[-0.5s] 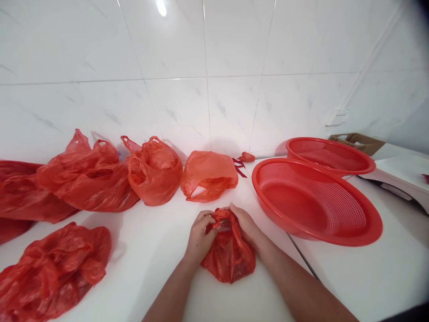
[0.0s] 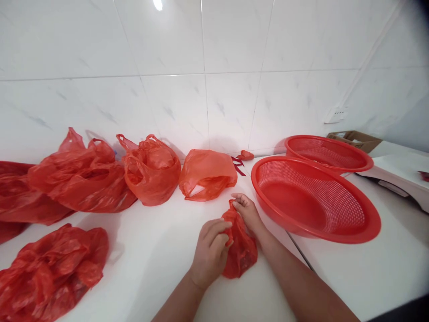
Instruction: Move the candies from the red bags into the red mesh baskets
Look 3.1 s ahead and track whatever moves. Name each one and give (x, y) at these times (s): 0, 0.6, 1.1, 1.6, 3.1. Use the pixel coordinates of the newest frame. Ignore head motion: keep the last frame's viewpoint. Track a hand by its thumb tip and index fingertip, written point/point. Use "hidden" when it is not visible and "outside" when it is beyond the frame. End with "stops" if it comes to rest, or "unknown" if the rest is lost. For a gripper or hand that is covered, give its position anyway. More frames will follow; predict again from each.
small knotted red plastic bag: (237, 245) (234, 244) (221, 252) (36, 229) (52, 248)
left hand: (226, 241)/(232, 245) (254, 271)/(257, 262) (213, 240)/(212, 239) (34, 234)/outside (194, 201)/(192, 192)
right hand: (233, 203)/(233, 196) (237, 200)/(237, 198) (233, 207)/(232, 204) (233, 207)/(231, 205) (212, 194)/(209, 186)

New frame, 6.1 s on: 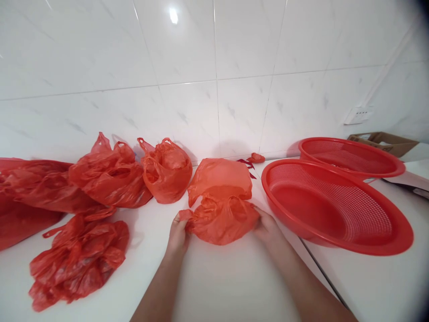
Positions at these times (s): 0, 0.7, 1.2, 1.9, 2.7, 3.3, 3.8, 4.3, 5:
red plastic bag with loop handles: (221, 221) (229, 232) (224, 224) (220, 234) (225, 244) (225, 254) (220, 242) (222, 232) (226, 231)
left hand: (192, 214)/(190, 216) (201, 225)/(206, 226) (195, 219)/(194, 223) (196, 224)/(201, 221) (203, 239)/(207, 231) (204, 268)/(216, 232) (208, 243)/(217, 228) (210, 250)/(208, 215) (230, 246)/(230, 237)
right hand: (251, 206)/(249, 205) (244, 215)/(245, 212) (251, 203)/(251, 206) (233, 222)/(234, 212) (241, 254)/(231, 234) (228, 249)/(218, 228) (232, 247)/(225, 215) (234, 235)/(228, 214) (232, 216)/(232, 203)

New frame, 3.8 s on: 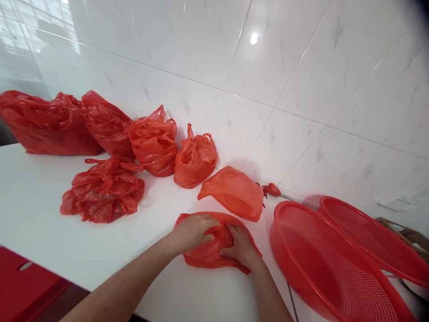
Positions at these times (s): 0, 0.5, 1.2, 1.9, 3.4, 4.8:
red plastic bag with loop handles: (216, 242) (218, 236) (223, 236) (225, 243) (218, 235) (219, 237)
large red mesh basket: (332, 268) (332, 268) (332, 268) (332, 268) (330, 261) (345, 269)
left hand: (209, 236)/(221, 229) (202, 244)/(212, 214) (225, 251)/(227, 243) (224, 251)/(228, 241) (217, 237)/(217, 218) (193, 234)/(199, 226)
right hand: (222, 253)/(226, 222) (228, 245)/(230, 223) (233, 227)/(237, 216) (233, 229)/(235, 219) (304, 284)/(306, 278) unknown

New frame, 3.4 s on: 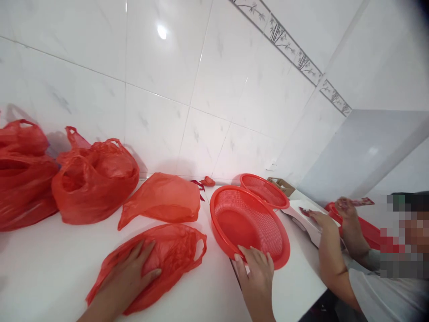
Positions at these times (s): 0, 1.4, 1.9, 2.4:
red plastic bag with loop handles: (156, 262) (150, 270) (152, 273) (153, 273)
red mesh basket with white sticker: (264, 191) hidden hidden (232, 190)
left hand: (154, 266)/(153, 242) (108, 293)/(114, 275) (92, 288)/(105, 265) (92, 282)/(104, 275)

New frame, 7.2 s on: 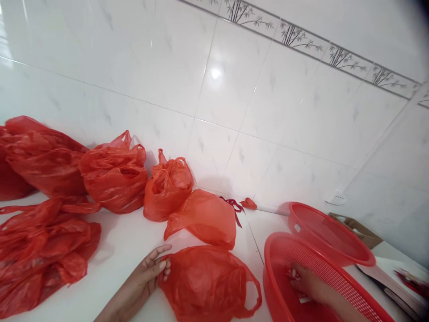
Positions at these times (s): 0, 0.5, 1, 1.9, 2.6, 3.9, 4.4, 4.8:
handful of wrapped candies: hidden (295, 287) (272, 285) (207, 280) (204, 278) (201, 274) (202, 278) (199, 282)
left hand: (166, 260)/(171, 246) (166, 262)/(170, 246) (167, 264)/(169, 246) (166, 266)/(168, 246) (170, 261)/(174, 240) (196, 257)/(204, 250) (201, 260)/(207, 256) (200, 258)/(195, 269)

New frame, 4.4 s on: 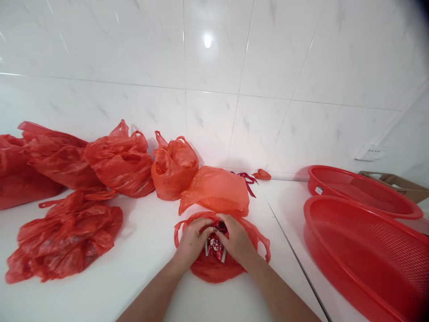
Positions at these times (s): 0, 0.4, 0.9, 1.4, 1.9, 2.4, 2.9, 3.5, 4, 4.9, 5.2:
left hand: (212, 227)/(218, 224) (211, 225)/(208, 235) (211, 229)/(214, 227) (212, 232)/(214, 236) (210, 228)/(211, 232) (210, 229)/(211, 235) (210, 229)/(212, 235) (212, 234)/(215, 236) (210, 229)/(210, 233) (211, 230)/(214, 235) (210, 229)/(211, 236)
right hand: (220, 229)/(215, 218) (214, 237)/(216, 233) (224, 226)/(222, 231) (221, 228)/(220, 234) (220, 229)/(220, 234) (219, 231)/(217, 232) (220, 230)/(217, 234) (220, 230)/(218, 234) (223, 228)/(222, 232) (224, 228)/(221, 229) (223, 227)/(220, 229)

